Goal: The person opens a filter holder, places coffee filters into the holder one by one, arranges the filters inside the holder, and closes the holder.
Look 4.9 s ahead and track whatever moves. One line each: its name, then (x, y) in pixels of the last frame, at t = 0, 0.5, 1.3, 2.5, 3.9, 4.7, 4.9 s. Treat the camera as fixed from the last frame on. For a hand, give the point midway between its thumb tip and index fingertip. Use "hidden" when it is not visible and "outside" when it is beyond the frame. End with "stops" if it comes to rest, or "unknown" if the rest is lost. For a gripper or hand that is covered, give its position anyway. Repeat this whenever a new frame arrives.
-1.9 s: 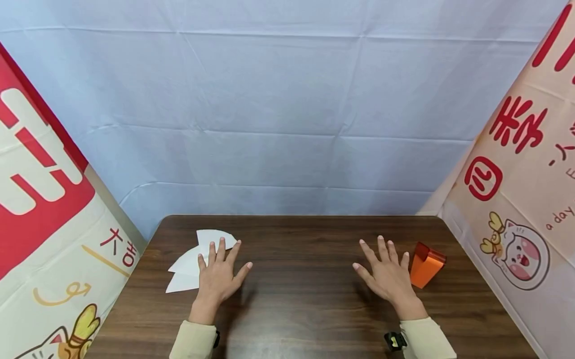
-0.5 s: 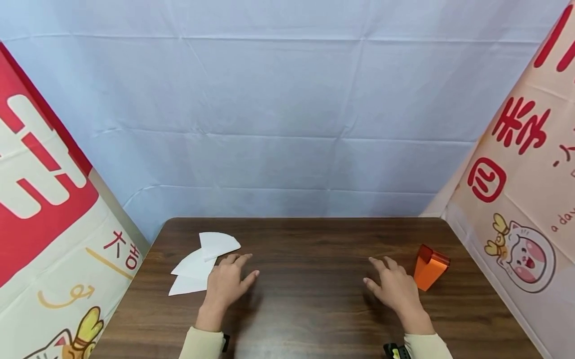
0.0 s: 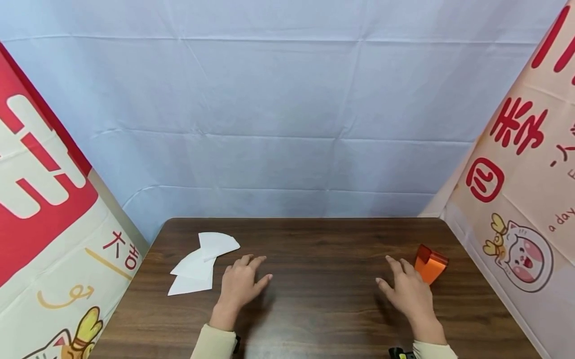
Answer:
left hand: (275, 266) (284, 268) (295, 269) (314, 266) (324, 265) (328, 254) (328, 254)
right hand: (388, 269) (400, 270) (414, 270) (441, 261) (444, 262) (445, 256) (445, 257)

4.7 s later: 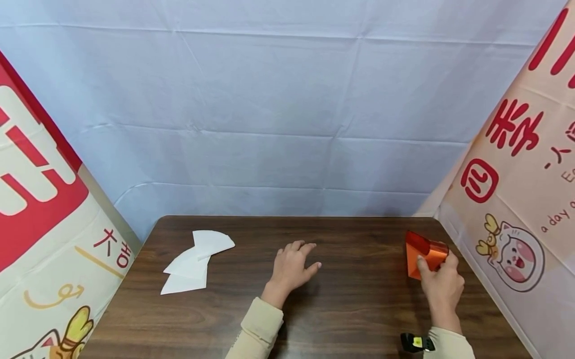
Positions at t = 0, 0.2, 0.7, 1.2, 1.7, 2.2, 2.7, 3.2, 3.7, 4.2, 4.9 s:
orange filter holder with hinged lid: (423, 254) (423, 255) (414, 259) (401, 259) (385, 259) (368, 260) (354, 261) (343, 261) (333, 263) (324, 263) (313, 266)
left hand: (324, 253) (324, 253) (317, 257) (309, 259) (303, 262) (296, 265) (289, 266) (282, 266) (276, 266) (268, 269) (258, 272)
right hand: (440, 256) (439, 257) (432, 261) (421, 260) (406, 260) (391, 261) (377, 261) (366, 261) (356, 261) (348, 261) (336, 263)

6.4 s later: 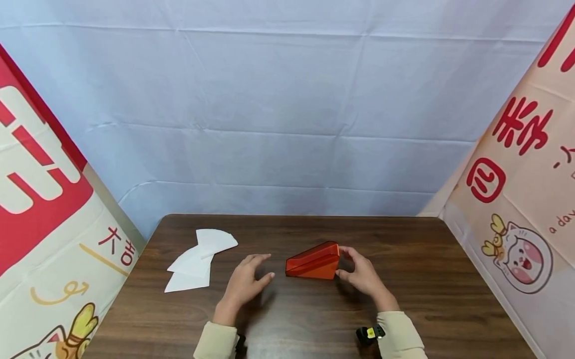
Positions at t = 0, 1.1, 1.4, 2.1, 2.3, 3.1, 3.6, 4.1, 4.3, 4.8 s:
left hand: (279, 264) (325, 251) (330, 250) (329, 251) (328, 251) (307, 246) (292, 249) (277, 257) (273, 261) (272, 262)

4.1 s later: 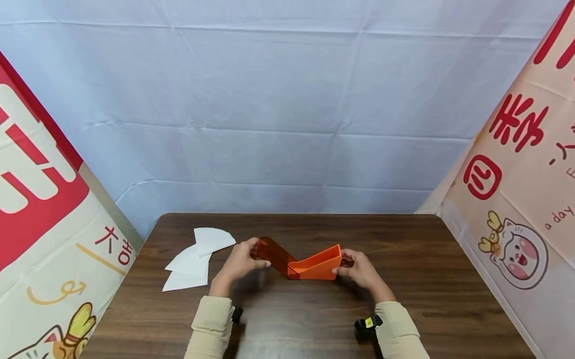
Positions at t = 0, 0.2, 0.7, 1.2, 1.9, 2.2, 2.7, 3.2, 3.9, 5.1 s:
white paper coffee filter: (212, 239) (212, 239) (212, 239) (212, 239) (212, 239) (212, 239) (212, 239) (216, 238) (218, 249) (220, 254)
white paper coffee filter: (188, 260) (188, 260) (188, 260) (188, 260) (188, 260) (188, 260) (188, 260) (188, 260) (173, 271) (174, 276)
white paper coffee filter: (184, 281) (184, 281) (184, 281) (184, 281) (184, 281) (184, 281) (184, 281) (184, 281) (164, 293) (165, 298)
left hand: (275, 256) (271, 259) (270, 260) (267, 258) (248, 254) (240, 249) (231, 242) (223, 238) (216, 242) (221, 244)

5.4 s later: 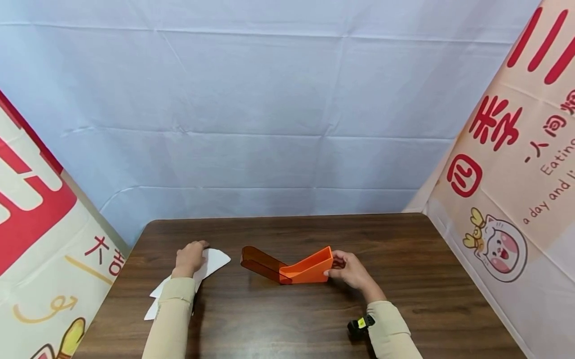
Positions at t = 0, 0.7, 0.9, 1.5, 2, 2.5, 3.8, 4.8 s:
white paper coffee filter: (212, 260) (208, 256) (207, 253) (207, 252) (213, 247) (221, 242) (249, 233) (267, 233)
left hand: (213, 251) (205, 246) (204, 243) (202, 245) (205, 246) (214, 243) (240, 234) (258, 232)

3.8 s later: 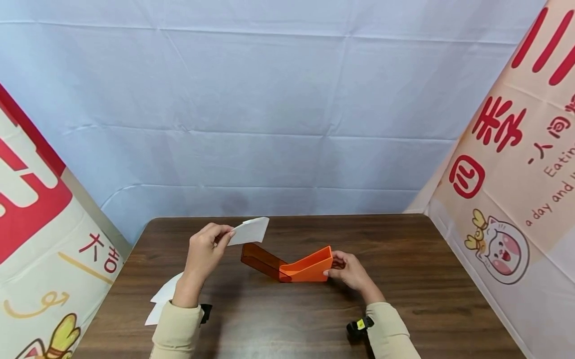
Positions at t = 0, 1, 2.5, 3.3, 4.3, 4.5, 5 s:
white paper coffee filter: (250, 231) (268, 232) (293, 243) (300, 245) (307, 249) (307, 251) (310, 253)
left hand: (240, 232) (259, 231) (284, 242) (292, 245) (300, 248) (301, 249) (303, 252)

